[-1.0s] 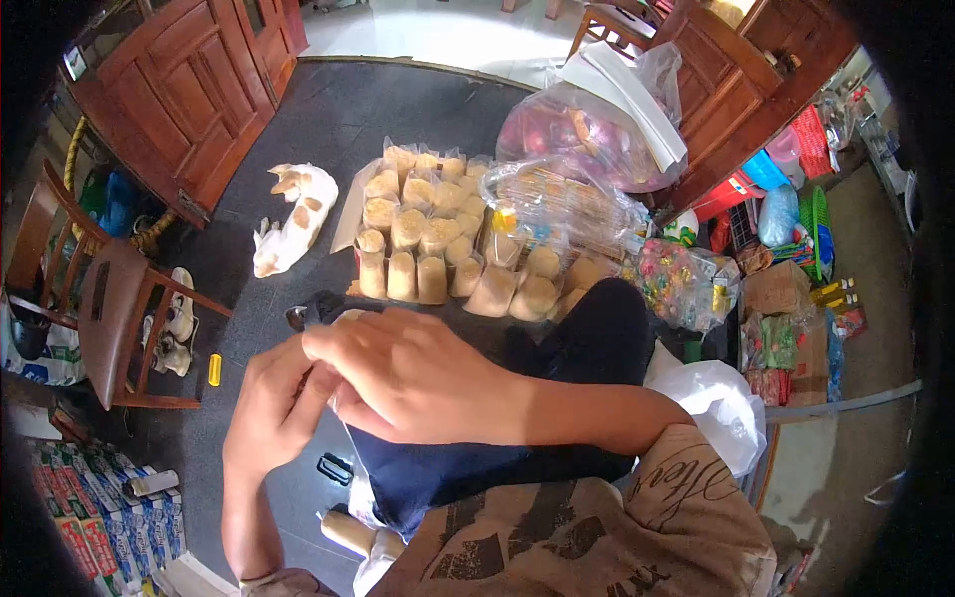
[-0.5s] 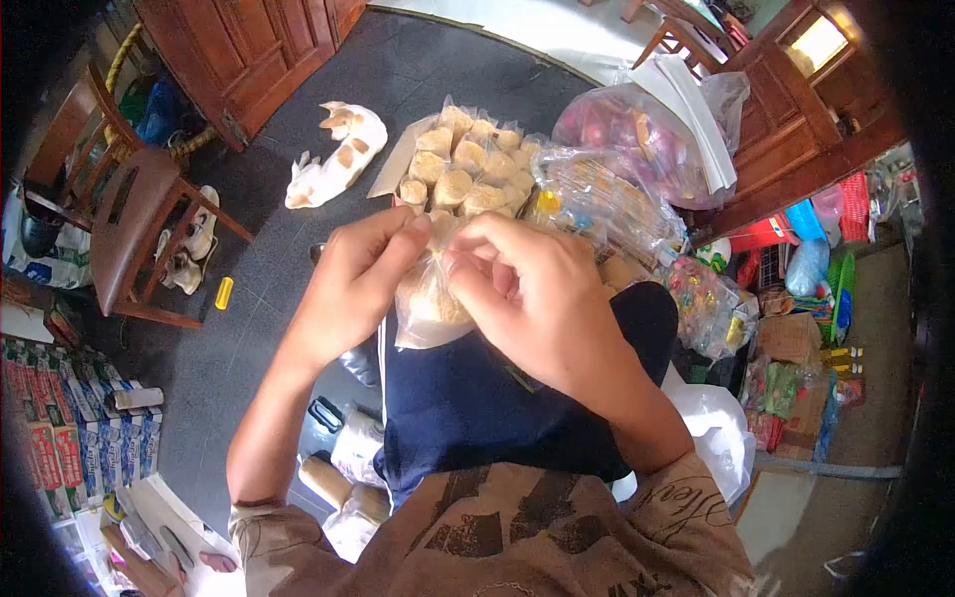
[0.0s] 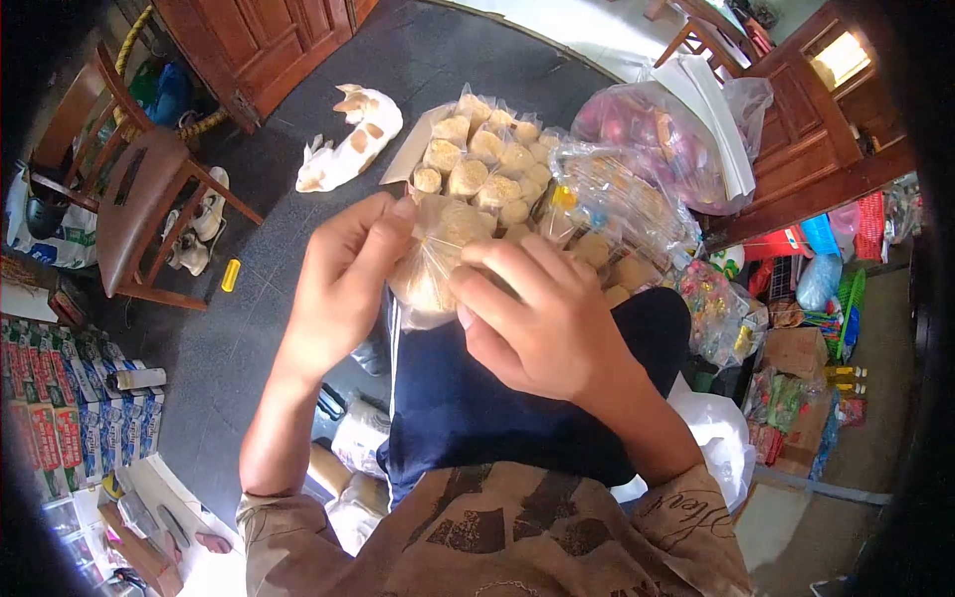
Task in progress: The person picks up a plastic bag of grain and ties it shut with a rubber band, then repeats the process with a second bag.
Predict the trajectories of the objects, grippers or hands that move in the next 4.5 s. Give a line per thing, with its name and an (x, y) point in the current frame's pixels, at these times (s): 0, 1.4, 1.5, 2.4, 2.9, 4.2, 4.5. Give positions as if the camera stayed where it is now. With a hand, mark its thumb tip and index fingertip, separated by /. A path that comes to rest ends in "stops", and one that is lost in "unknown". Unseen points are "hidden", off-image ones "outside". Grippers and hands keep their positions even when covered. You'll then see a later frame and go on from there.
clear plastic bag of grain: (436, 261) (451, 242) (446, 241) (458, 299) (466, 235) (446, 243) (425, 261)
thin yellow rubber band: (431, 240) hidden hidden hidden hidden hidden (429, 272)
left hand: (407, 205)/(398, 257) (441, 302)/(426, 303) (426, 310)/(410, 284) (443, 307)/(436, 279) (422, 274)/(424, 243) (388, 227)/(401, 234) (390, 242)/(407, 245)
right hand: (472, 317)/(471, 296) (444, 304)/(456, 268) (442, 304)/(451, 268) (463, 287)/(452, 295) (439, 328)/(443, 279) (433, 342)/(435, 292) (451, 323)/(449, 294)

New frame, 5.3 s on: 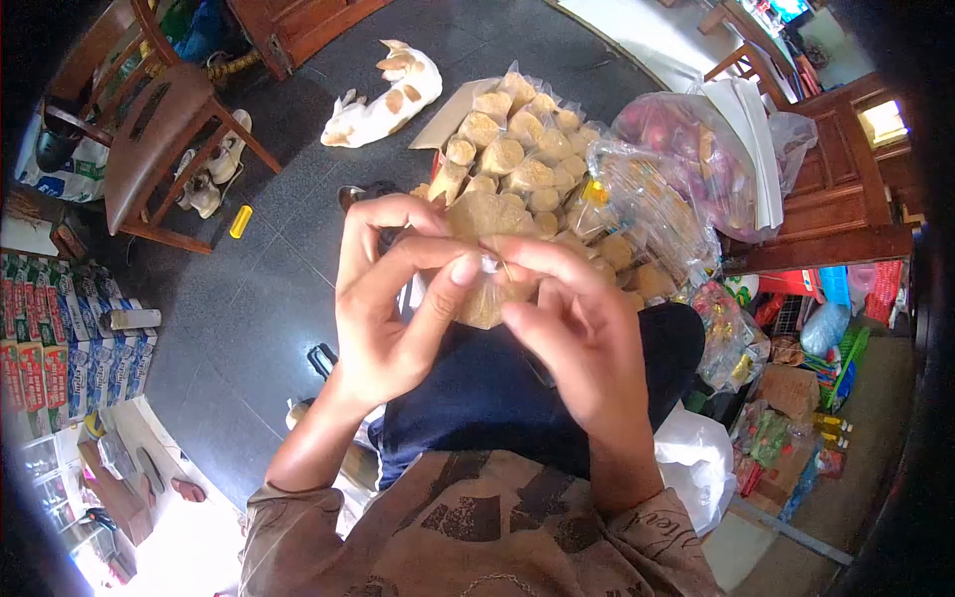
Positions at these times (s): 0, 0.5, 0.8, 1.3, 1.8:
clear plastic bag of grain: (486, 257) (477, 260) (476, 269) (488, 233) (484, 245)
thin yellow rubber band: (503, 269) (471, 267) (479, 276) hidden hidden
left hand: (471, 267)/(471, 255) (461, 288)/(478, 239) (471, 299)/(485, 259) (463, 250)/(460, 221) (460, 227)/(457, 226)
right hand: (506, 312)/(503, 243) (492, 279)/(488, 253) (500, 294)/(488, 276) (472, 344)/(477, 267) (449, 357)/(438, 320)

